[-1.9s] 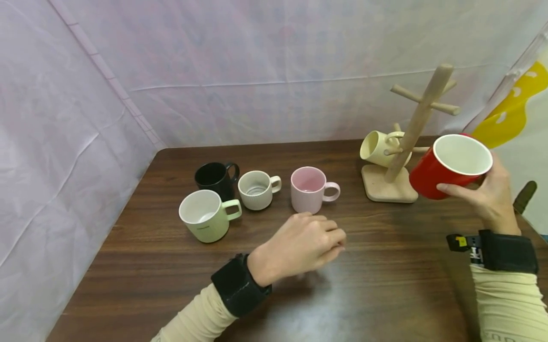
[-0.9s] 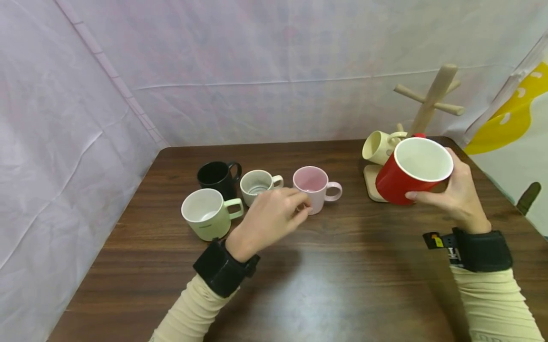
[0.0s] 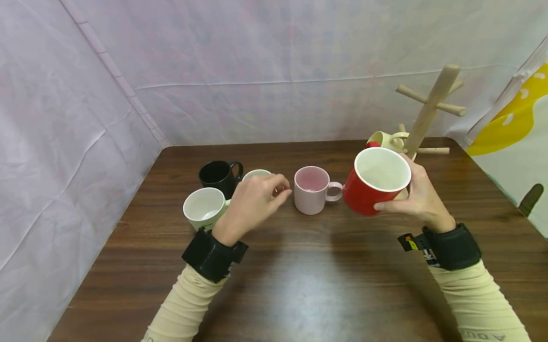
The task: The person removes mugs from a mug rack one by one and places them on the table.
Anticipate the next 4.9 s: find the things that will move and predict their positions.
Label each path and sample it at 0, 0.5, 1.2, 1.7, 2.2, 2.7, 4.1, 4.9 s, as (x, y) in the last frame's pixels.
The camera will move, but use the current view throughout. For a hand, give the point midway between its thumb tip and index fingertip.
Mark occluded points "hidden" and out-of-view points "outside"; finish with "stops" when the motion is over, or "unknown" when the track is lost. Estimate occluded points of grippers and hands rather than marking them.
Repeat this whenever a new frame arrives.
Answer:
red mug with white inside: (376, 181) (352, 190) (326, 199) (319, 200) (315, 202) (313, 202) (298, 197) (286, 199)
left hand: (286, 190) (281, 187) (285, 188) (303, 204) (308, 201) (312, 200) (295, 192) (282, 196)
right hand: (373, 181) (350, 192) (323, 200) (314, 202) (311, 204) (311, 205) (336, 178) (352, 172)

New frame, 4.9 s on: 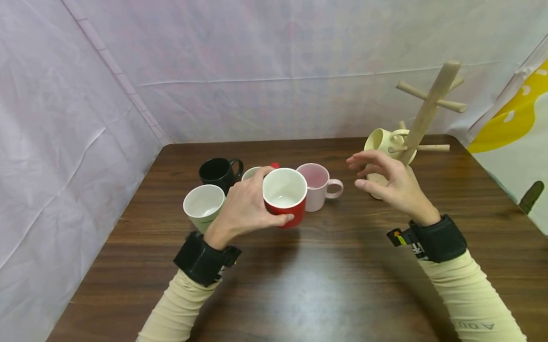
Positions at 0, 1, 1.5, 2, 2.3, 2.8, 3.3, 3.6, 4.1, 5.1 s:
red mug with white inside: (285, 197) (271, 207) (270, 211) (272, 217) stops
left hand: (281, 193) (267, 206) (266, 210) (267, 214) (267, 213) (266, 214) (265, 216) (267, 204) (262, 193) (301, 219)

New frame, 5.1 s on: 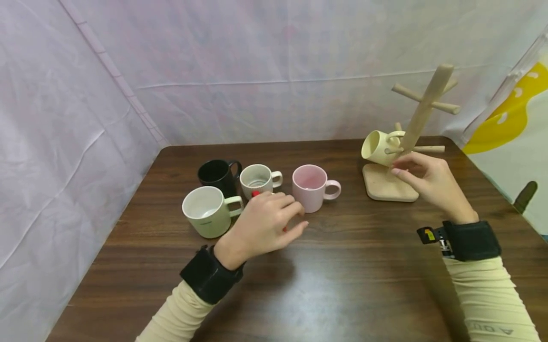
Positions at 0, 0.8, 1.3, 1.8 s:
left hand: (300, 219) (343, 254) (363, 276) (369, 281)
right hand: (390, 169) (410, 161) (400, 153) unknown

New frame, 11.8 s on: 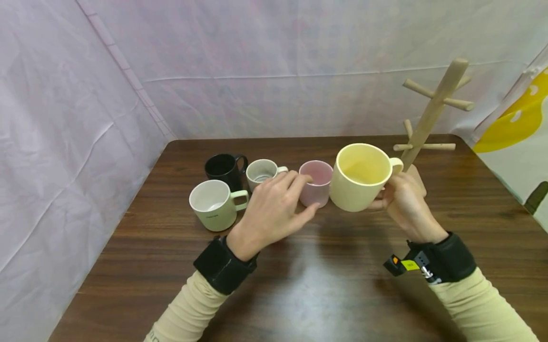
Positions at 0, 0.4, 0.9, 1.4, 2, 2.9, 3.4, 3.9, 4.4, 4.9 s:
pale yellow mug: (360, 177) (348, 181) (335, 186) (324, 192) (317, 192) (318, 190) (318, 192) (323, 194) (330, 201) (334, 206)
left hand: (310, 193) (311, 194) (313, 191) (314, 194) (314, 195) (315, 192) (315, 192) (321, 192) (325, 201) (328, 206)
right hand: (369, 167) (360, 175) (348, 179) (340, 187) (330, 187) (350, 179) (359, 186) (377, 187) (387, 188) (387, 189)

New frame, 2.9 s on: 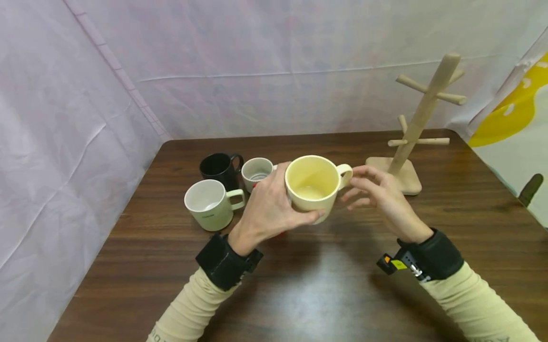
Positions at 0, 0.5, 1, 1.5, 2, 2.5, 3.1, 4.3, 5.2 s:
pale yellow mug: (313, 188) (313, 189) (318, 192) (325, 199) (329, 204) (330, 209) (331, 214) (327, 215) (327, 216)
left hand: (309, 190) (310, 190) (316, 190) (320, 199) (324, 203) (324, 208) (327, 213) stops
right hand: (345, 177) (355, 183) (372, 184) (382, 184) stops

